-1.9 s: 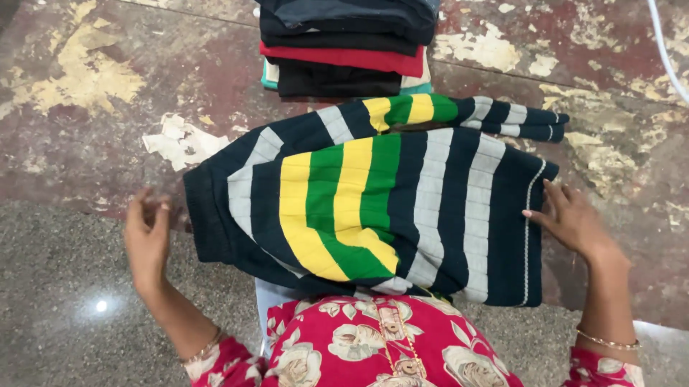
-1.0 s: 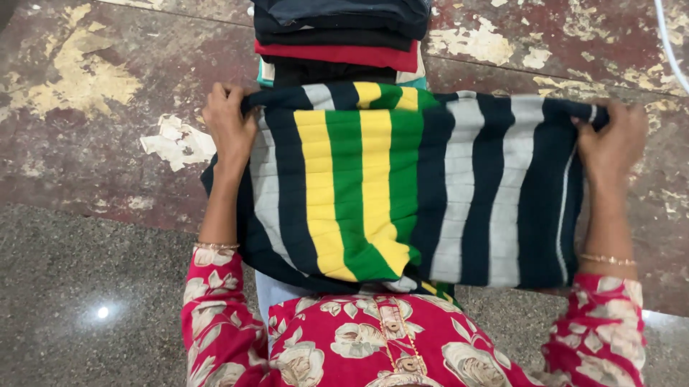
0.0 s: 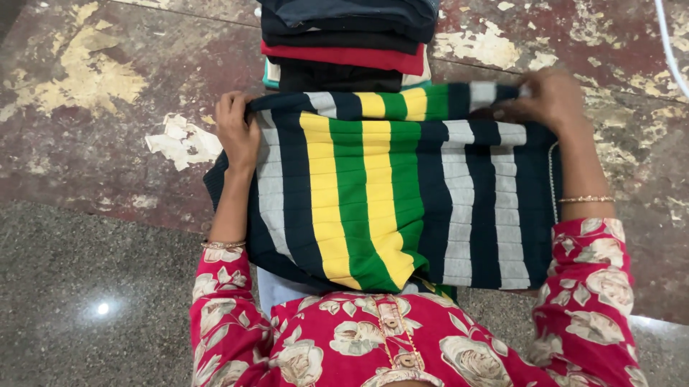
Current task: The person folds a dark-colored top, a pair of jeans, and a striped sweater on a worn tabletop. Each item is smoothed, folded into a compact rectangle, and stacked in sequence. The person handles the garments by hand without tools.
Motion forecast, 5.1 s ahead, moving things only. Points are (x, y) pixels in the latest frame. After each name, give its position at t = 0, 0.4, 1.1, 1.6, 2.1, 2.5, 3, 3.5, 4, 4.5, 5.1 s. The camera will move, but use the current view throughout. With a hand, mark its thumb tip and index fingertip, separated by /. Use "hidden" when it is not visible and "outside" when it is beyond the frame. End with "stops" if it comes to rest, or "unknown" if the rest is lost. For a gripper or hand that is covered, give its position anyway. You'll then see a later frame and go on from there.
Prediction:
striped sweater: (390, 193) (391, 198) (393, 199) (390, 177) (391, 179) (388, 182) (383, 188) (387, 191) (386, 192) (393, 183) (393, 187)
left hand: (250, 113)/(251, 100) (241, 140)/(247, 129) (323, 119)/(316, 107) (286, 73)/(287, 51) (368, 151)/(382, 135) (261, 146)/(265, 139) (197, 154)/(200, 145) (224, 145)/(228, 167) (244, 148)/(242, 106) (219, 97)/(224, 81) (248, 126)/(249, 116)
right hand: (511, 102)/(524, 83) (536, 179)/(532, 164) (535, 139)/(540, 128) (562, 97)/(564, 86) (527, 88)/(532, 70) (517, 94)/(519, 72) (510, 105)/(517, 84) (552, 85)/(547, 81) (540, 119)/(531, 94) (593, 109)/(582, 90) (548, 119)/(554, 94)

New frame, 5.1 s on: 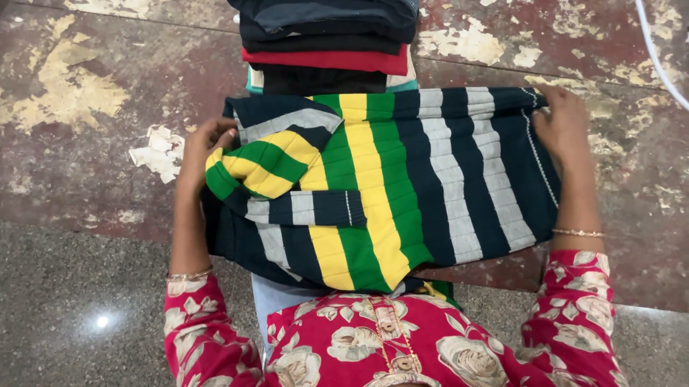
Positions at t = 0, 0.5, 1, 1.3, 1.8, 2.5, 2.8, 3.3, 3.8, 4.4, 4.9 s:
left hand: (232, 132)/(233, 123) (231, 135)/(252, 134) (255, 154)/(258, 131) (253, 158)/(264, 139) (247, 164)/(253, 156) (262, 123)/(266, 115) (332, 112)/(315, 96) (331, 121)/(319, 93) (264, 154)/(276, 142) (241, 161)/(253, 147) (296, 118)/(282, 90)
right hand: (534, 114)/(538, 88) (434, 162)/(429, 139) (339, 232)/(319, 206) (406, 193)/(391, 184) (528, 173)/(515, 147) (480, 191)/(475, 166) (525, 121)/(535, 125) (544, 188)/(530, 180) (540, 176)/(562, 156) (543, 182)/(552, 173) (504, 107)/(515, 79)

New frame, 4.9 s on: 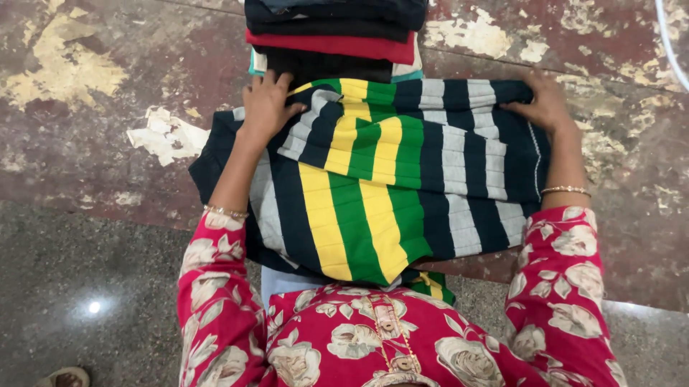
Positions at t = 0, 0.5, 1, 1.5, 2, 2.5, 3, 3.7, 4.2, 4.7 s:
striped sweater: (381, 181) (384, 178) (388, 159) (384, 163) (383, 167) (387, 167) (390, 157) (382, 153) (380, 156) (384, 167)
left hand: (300, 108)/(287, 78) (244, 114)/(222, 101) (237, 72)/(235, 44) (275, 212)/(281, 197) (329, 290)/(324, 278) (387, 277)/(400, 276) (342, 172)/(349, 153) (245, 215)/(245, 210) (238, 217)/(238, 209) (215, 219)/(218, 209)
right hand: (514, 104)/(528, 74) (580, 106)/(578, 74) (589, 85)/(577, 62) (520, 196)/(520, 183) (454, 300)/(454, 287) (462, 314)/(451, 282) (430, 272)/(431, 210) (495, 82)/(481, 56) (528, 255)/(531, 195) (585, 216)/(587, 210)

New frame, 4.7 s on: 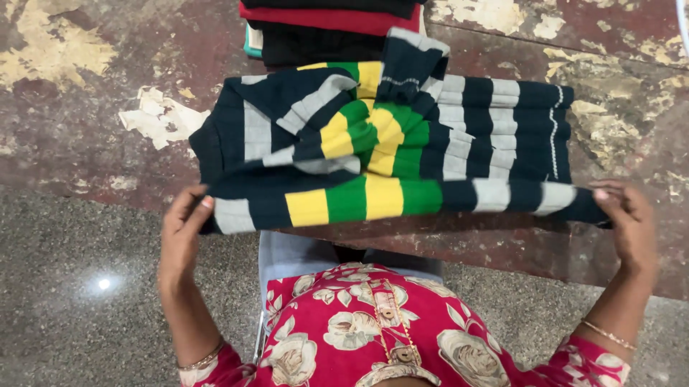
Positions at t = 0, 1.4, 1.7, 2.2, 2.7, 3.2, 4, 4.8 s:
left hand: (214, 201)/(217, 191) (264, 218)/(276, 201) (286, 251)/(297, 235) (291, 104)/(306, 94) (343, 90)/(345, 82) (344, 100)/(352, 82) (368, 74)/(354, 36) (324, 169)/(324, 154)
right hand: (589, 195)/(591, 189) (561, 53)/(549, 31) (582, 160)/(564, 155) (537, 151)/(533, 140) (509, 154)/(511, 147) (526, 166)/(527, 157) (542, 113)/(560, 99) (593, 211)/(598, 197)

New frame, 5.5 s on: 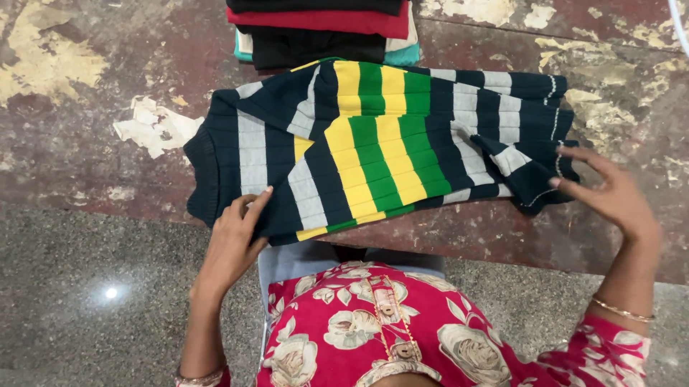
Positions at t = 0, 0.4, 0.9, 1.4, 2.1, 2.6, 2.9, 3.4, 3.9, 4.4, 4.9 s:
striped sweater: (377, 148) (376, 150) (380, 150) (384, 150) (385, 140) (384, 141) (382, 143) (377, 133) stops
left hand: (267, 247)/(269, 191) (256, 241)/(280, 210) (248, 256)/(249, 219) (227, 238)/(233, 216) (298, 58)/(288, 66) (316, 65)/(300, 49) (322, 76)/(349, 60) (312, 41)/(317, 26) (300, 37)/(308, 15) (313, 77)/(325, 54) (356, 99)/(359, 46)
right hand: (550, 197)/(563, 153) (546, 180)/(542, 150) (554, 152)/(583, 135) (554, 161)/(586, 138) (504, 114)/(532, 85) (509, 112)/(531, 87) (510, 114)/(522, 94) (520, 107)/(528, 106) (527, 106)/(535, 103) (528, 103)/(536, 99) (552, 118)/(552, 113)

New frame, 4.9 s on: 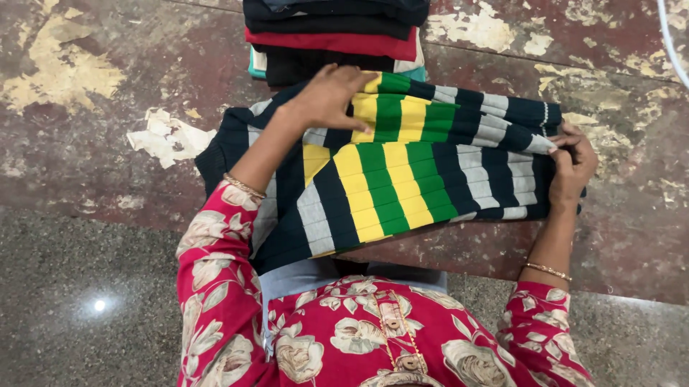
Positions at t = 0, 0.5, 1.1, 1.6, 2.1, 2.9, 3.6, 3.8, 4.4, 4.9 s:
left hand: (365, 125)/(370, 76) (371, 104)/(357, 99) (365, 107)/(356, 82) (341, 199)/(338, 160) (269, 125)/(288, 99) (313, 93)/(298, 73) (308, 101)/(300, 75) (290, 152)/(279, 128) (259, 230)/(254, 222) (206, 234)/(175, 225)
right hand: (556, 148)/(556, 143) (546, 129)/(561, 121) (545, 125)/(557, 119) (548, 131)/(552, 127) (381, 116)/(387, 88) (372, 85)/(380, 73) (361, 102)/(364, 92) (365, 103)/(366, 94) (347, 142)/(356, 133) (444, 144)/(450, 124)

